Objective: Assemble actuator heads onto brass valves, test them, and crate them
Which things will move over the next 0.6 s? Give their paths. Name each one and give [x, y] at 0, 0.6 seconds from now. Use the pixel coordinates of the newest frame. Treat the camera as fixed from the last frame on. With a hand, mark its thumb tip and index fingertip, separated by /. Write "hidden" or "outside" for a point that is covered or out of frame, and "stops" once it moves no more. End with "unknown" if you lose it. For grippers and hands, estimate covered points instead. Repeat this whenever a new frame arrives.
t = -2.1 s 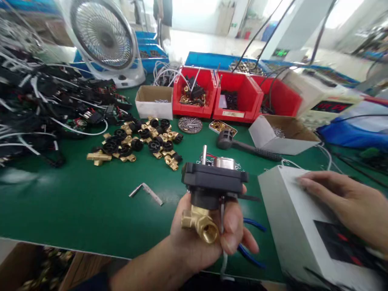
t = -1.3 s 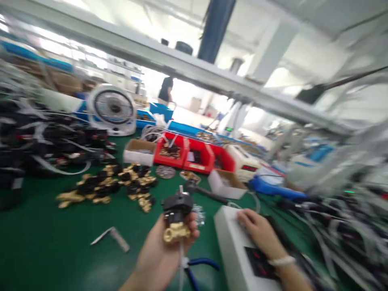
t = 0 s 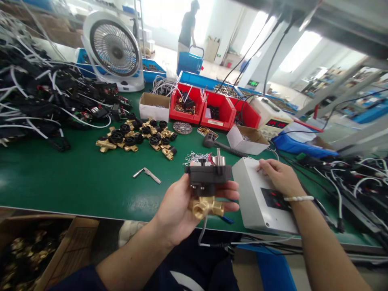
left hand: [197, 171]/[230, 178] [191, 170]/[222, 171]

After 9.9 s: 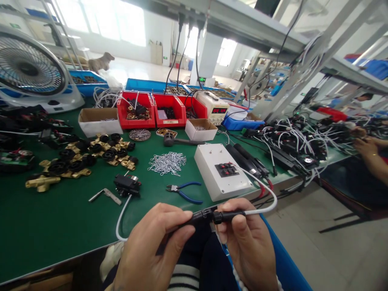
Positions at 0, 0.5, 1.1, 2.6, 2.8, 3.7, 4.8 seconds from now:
black actuator head with white cable: [128, 185] [134, 185] [127, 184] [152, 214] [152, 218] [171, 217] [171, 218]
white test cable with black connector: [250, 213] [253, 211] [215, 208] stops
left hand: [186, 223]/[193, 218] [189, 233]/[199, 230] [135, 180]/[118, 169] [131, 229]/[165, 175] [134, 236]/[166, 177] [150, 203]/[170, 186] [148, 223]/[154, 218]
right hand: [236, 212]/[224, 208] [235, 214]/[225, 212] [225, 271]/[222, 269] [212, 143]/[210, 152] [212, 143]/[210, 152] [171, 251]/[176, 193] [173, 239]/[183, 193]

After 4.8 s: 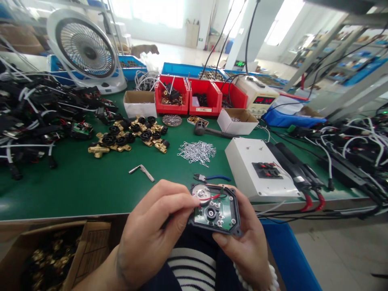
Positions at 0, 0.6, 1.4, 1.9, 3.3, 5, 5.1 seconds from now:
black actuator head with white cable: [215, 209] [200, 204] [179, 181] [178, 169] [178, 169] [191, 175] [191, 175]
brass three-way valve: [98, 150] [98, 150] [145, 171] [187, 190] [205, 207] [195, 206] [195, 206]
left hand: [187, 207]/[197, 204] [187, 194]/[194, 195] unknown
right hand: [213, 230]/[228, 187] [195, 216]/[203, 185] [184, 179]/[189, 169] [181, 199]/[180, 177] [201, 216]/[200, 194] [199, 209]/[197, 188] [199, 208]/[198, 188]

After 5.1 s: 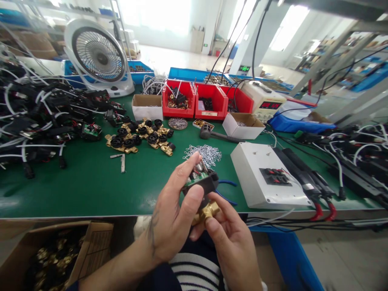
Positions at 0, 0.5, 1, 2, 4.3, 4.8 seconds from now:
black actuator head with white cable: [201, 180] [205, 176] [227, 191] [178, 175] hidden hidden
brass three-way valve: [207, 213] [212, 204] [236, 228] [184, 190] hidden hidden
left hand: [195, 183]/[197, 153] [211, 209]/[199, 164] [231, 231]/[220, 179] [183, 191]/[171, 170] unknown
right hand: [208, 214]/[206, 193] [223, 195]/[209, 187] [266, 177]/[233, 175] [207, 171]/[207, 167] unknown

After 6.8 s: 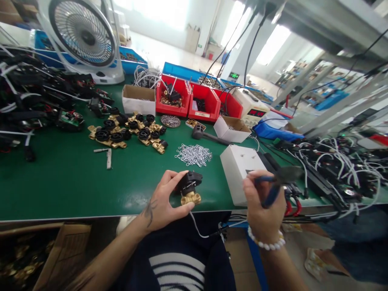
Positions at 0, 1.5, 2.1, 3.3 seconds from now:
black actuator head with white cable: [190, 181] [189, 184] [186, 187] [181, 180]
blue-handled cutting pliers: [276, 182] [226, 191] [210, 192] [202, 189]
left hand: [191, 203]/[189, 173] [190, 205]/[189, 174] [190, 206]/[190, 176] [183, 199]/[180, 169]
right hand: [242, 182]/[243, 177] [225, 195]/[221, 189] [224, 190]/[220, 187] [204, 133]/[205, 133]

